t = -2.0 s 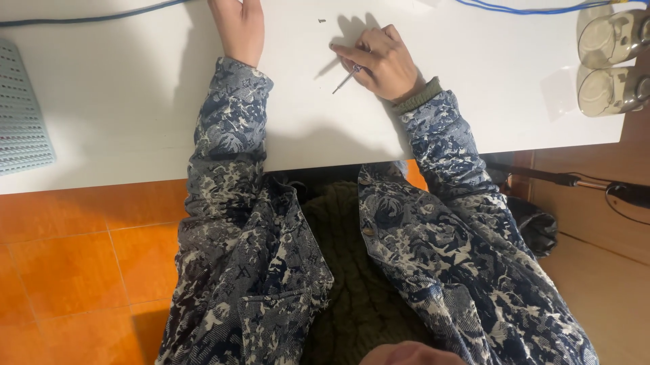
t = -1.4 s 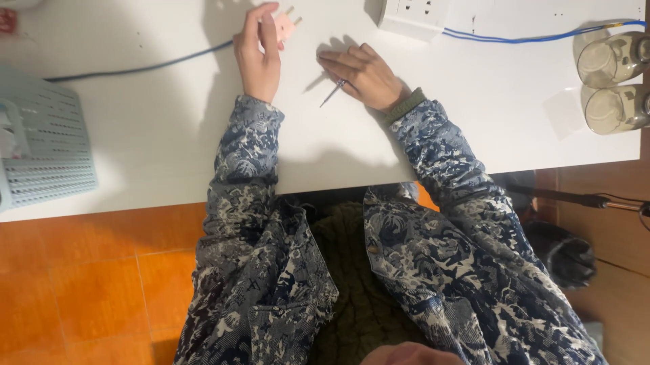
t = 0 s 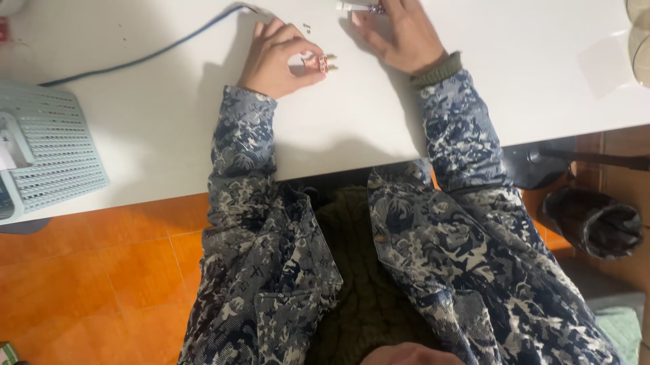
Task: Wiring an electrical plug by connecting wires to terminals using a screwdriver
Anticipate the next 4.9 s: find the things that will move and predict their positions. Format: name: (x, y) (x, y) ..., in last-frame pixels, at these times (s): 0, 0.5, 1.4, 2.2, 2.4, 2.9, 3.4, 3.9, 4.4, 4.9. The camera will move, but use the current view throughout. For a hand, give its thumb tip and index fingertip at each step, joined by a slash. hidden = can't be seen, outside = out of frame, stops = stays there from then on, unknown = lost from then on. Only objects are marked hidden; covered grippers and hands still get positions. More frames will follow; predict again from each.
clear tester screwdriver: (368, 8) (367, 7) (390, 7) (362, 3) (386, 1) stops
blue cable with stripped ends: (152, 55) (152, 55) (152, 55) (135, 67) (141, 77) (157, 86) (157, 87) (163, 87) stops
left hand: (326, 78)/(320, 58) (329, 73)/(324, 63) (322, 84)/(316, 60) (243, 18)/(240, 19) (273, 25)/(270, 24) (311, 46)/(314, 50) (323, 57)/(322, 57) (323, 52)/(322, 59) (320, 49)/(319, 55) (316, 47)/(318, 55)
right hand: (359, 24)/outside (367, 7)/(380, 0) (388, 4)/(378, 5) outside (357, 17)/(350, 7) (329, 51)/(326, 40) (329, 55)/(336, 57) (333, 54)/(331, 47) (333, 55)/(333, 37) (336, 48)/(334, 39)

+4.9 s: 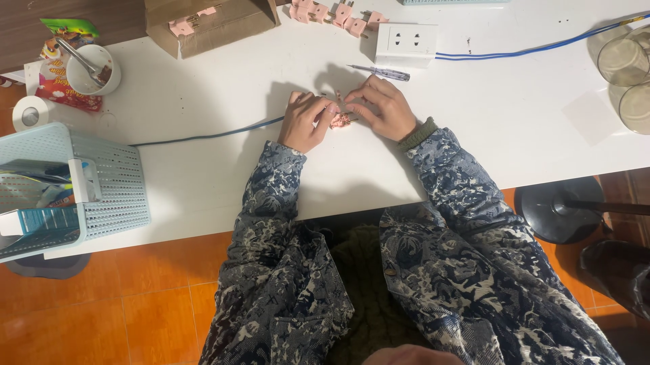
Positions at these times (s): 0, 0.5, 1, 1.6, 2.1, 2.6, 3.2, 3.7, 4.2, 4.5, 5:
left hand: (332, 107)/(334, 112) (332, 107)/(330, 114) (318, 95)/(319, 103) (326, 97)/(324, 105) (329, 98)/(325, 107) (326, 99)/(321, 106) (332, 126)/(321, 116) (330, 121)/(331, 119) stops
right hand: (348, 107)/(346, 100) (347, 104)/(348, 104) (338, 113)/(340, 98) (339, 106)/(342, 103) (336, 110)/(339, 103) (340, 106)/(343, 106) (349, 135)/(347, 108) (347, 122)/(349, 107) (352, 115)/(353, 110) stops

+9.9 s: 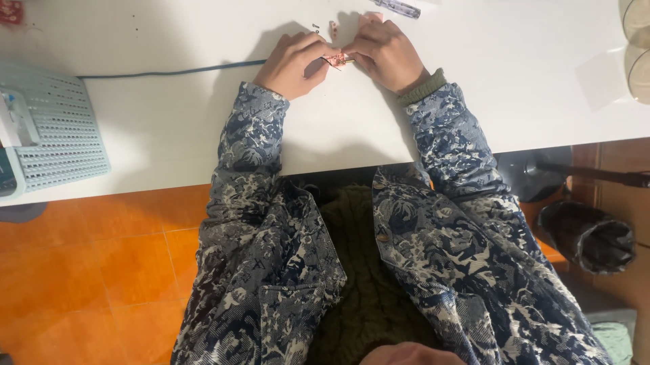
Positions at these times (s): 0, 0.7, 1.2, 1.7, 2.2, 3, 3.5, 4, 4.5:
left hand: (326, 65)/(339, 56) (328, 65)/(331, 45) (326, 63)/(328, 44) (326, 63)/(328, 46) (326, 65)/(327, 49) (331, 68)/(329, 61) (333, 67)/(340, 54) (335, 69)/(339, 54) (336, 66)/(331, 59)
right hand: (346, 53)/(345, 50) (338, 52)/(346, 49) (337, 51)/(346, 46) (335, 48)/(345, 43) (335, 50)/(342, 46) (348, 66)/(349, 60) (347, 56)/(346, 54) (347, 59)/(347, 53) (350, 65)/(352, 61)

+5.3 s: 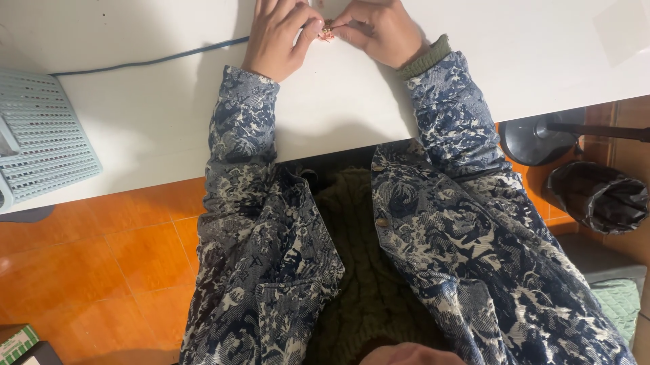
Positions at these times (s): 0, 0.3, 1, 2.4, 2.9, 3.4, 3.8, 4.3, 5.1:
left hand: (318, 19)/(312, 27) (317, 18)/(313, 30) (317, 28)/(314, 30) (317, 29)/(308, 29) (317, 30)/(309, 31) (322, 43)/(313, 33) (316, 41)/(313, 29) (317, 39)/(326, 28) (316, 35)/(317, 18)
right hand: (333, 32)/(332, 28) (334, 29)/(333, 23) (329, 34)/(330, 26) (329, 34)/(331, 27) (326, 36)/(328, 31) (332, 40)/(327, 37) (333, 45)/(330, 43) (337, 40)/(333, 38) (321, 35)/(327, 21)

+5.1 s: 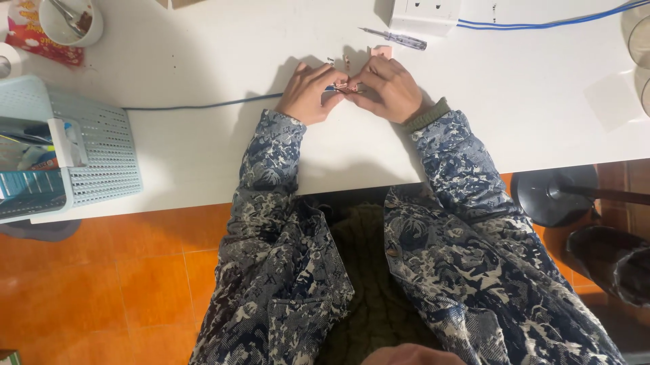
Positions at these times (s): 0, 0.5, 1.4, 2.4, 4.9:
blue cable with stripped ends: (208, 105) (210, 105) (212, 105) (213, 107) (222, 109)
left hand: (342, 95)/(345, 82) (341, 96)/(344, 81) (340, 97)/(342, 82) (340, 98)/(341, 83) (358, 101)/(344, 94)

